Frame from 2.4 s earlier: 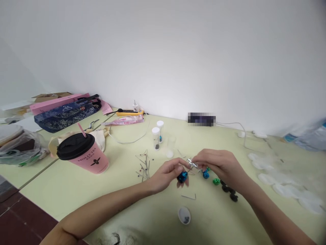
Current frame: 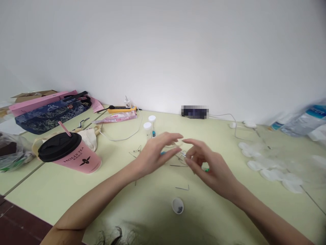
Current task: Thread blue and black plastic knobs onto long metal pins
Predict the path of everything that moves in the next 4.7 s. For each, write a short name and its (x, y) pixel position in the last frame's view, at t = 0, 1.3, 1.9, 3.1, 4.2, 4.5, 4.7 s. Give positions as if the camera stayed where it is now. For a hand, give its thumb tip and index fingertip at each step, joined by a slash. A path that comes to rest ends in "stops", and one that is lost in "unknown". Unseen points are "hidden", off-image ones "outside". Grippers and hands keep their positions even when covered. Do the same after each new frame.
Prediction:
blue knob with bent metal pin attached: (163, 154) (163, 164) (167, 187) (159, 166) hidden hidden hidden
clear plastic tube: (169, 150) (164, 156) (172, 180) (163, 159) (177, 166) stops
white tube cap: hidden hidden hidden (193, 146) (192, 162) stops
small L-shaped hex key: (182, 188) (183, 159) (189, 167) hidden hidden hidden hidden
left hand: (180, 150)/(183, 139) (174, 143)/(170, 132) (190, 176)/(190, 164) (178, 146)/(178, 138) (192, 177)/(185, 163) (190, 174)/(184, 160) (190, 173)/(185, 160)
right hand: (188, 160)/(180, 147) (190, 163)/(189, 166) (193, 160)/(190, 162) (191, 153)/(188, 140) (196, 168)/(189, 155) stops

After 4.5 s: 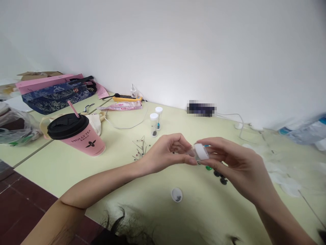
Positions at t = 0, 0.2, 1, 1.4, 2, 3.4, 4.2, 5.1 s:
clear plastic tube: (188, 154) (187, 154) (184, 155) (185, 156) (169, 138) (165, 128) (165, 129) (161, 131)
white tube cap: (201, 152) (201, 152) (196, 154) (196, 155) (171, 128) (168, 117) (168, 119) hidden
blue plastic knob: hidden hidden hidden hidden (202, 156) (197, 155) (176, 177) (176, 177)
left hand: (199, 165)/(193, 151) (199, 164)/(193, 151) (199, 165)/(191, 156) (198, 166)/(190, 156) (173, 132)/(177, 125) (166, 124)/(171, 114) (166, 125)/(170, 118) (163, 123)/(167, 116)
right hand: (203, 160)/(200, 146) (202, 159)/(200, 147) (199, 160)/(194, 148) (200, 159)/(192, 150) (210, 163)/(200, 150) (199, 155)/(203, 163) (190, 161)/(184, 164) (185, 169)/(187, 177)

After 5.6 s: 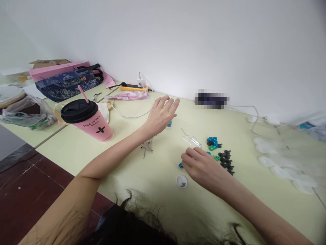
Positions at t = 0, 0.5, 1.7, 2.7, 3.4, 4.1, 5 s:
small L-shaped hex key: hidden hidden (223, 125) (192, 172) (185, 180) stops
left hand: (174, 113)/(180, 101) (180, 111)/(185, 97) (165, 102)/(171, 81) (186, 194)/(182, 172) (178, 182)/(180, 177) stops
right hand: (189, 161)/(190, 167) (189, 152)/(191, 147) (225, 128)/(222, 128) (200, 170)/(195, 173) (193, 180)/(187, 181) stops

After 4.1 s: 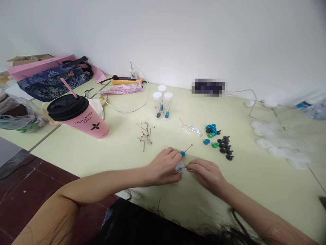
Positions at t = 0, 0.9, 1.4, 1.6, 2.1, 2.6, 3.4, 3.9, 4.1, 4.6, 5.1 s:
blue plastic knob: (183, 154) (183, 154) (183, 154) (183, 154) (183, 154) (183, 154) (183, 154) (183, 141) (180, 138) stops
long bent metal pin with bead tip: (188, 148) (188, 148) (188, 148) (188, 148) (188, 148) (188, 148) (189, 147) (184, 132) (180, 128) (183, 132) (183, 128)
small L-shaped hex key: (185, 167) (184, 167) (184, 165) (184, 166) (185, 164) (185, 165) (195, 158) (196, 148) (190, 139) (188, 143) (188, 141)
left hand: (179, 171)/(179, 165) (178, 171)/(179, 165) (178, 170)/(179, 165) (178, 170)/(179, 165) (179, 168)/(179, 165) (182, 169)/(180, 164) (185, 157)/(189, 152) (188, 145)/(184, 142) (186, 142)/(180, 138) (186, 146)/(182, 141) (182, 136)/(185, 136)
right hand: (193, 168)/(186, 169) (192, 168)/(186, 168) (193, 166)/(186, 166) (193, 169)/(186, 168) (193, 167)/(187, 168) (190, 166)/(186, 167) (198, 158)/(198, 161) (199, 149)/(198, 152) (195, 142)/(193, 143) (193, 146)/(191, 147) (193, 145)/(191, 147)

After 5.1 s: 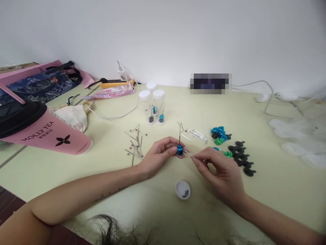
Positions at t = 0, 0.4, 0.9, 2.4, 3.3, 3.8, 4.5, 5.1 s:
blue plastic knob: (180, 150) (180, 151) (180, 152) (175, 152) stops
long bent metal pin with bead tip: (180, 135) (179, 137) (182, 140) (179, 142) (170, 146) (171, 148) (178, 145) (178, 143)
left hand: (179, 147)/(184, 146) (181, 149)/(183, 150) (182, 151)/(182, 152) (181, 154)/(181, 157) (183, 159)/(183, 157) stops
right hand: (196, 159)/(194, 162) (195, 160)/(192, 165) (195, 161)/(191, 164) (199, 163)/(193, 162) (198, 160)/(194, 162) (196, 162)/(190, 162) (202, 164)/(188, 159) (199, 168)/(190, 165)

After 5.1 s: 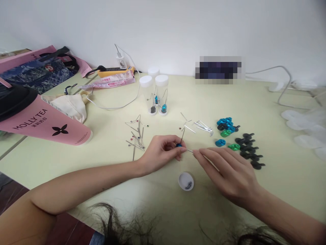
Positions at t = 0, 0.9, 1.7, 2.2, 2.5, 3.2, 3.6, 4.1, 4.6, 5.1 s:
right hand: (204, 160)/(194, 157) (196, 152)/(193, 161) (201, 154)/(193, 153) (203, 156)/(197, 153) (206, 157)/(196, 155) (199, 154)/(192, 148) (203, 153)/(194, 150) (204, 156)/(194, 153) (200, 151)/(191, 146) (202, 157)/(191, 150)

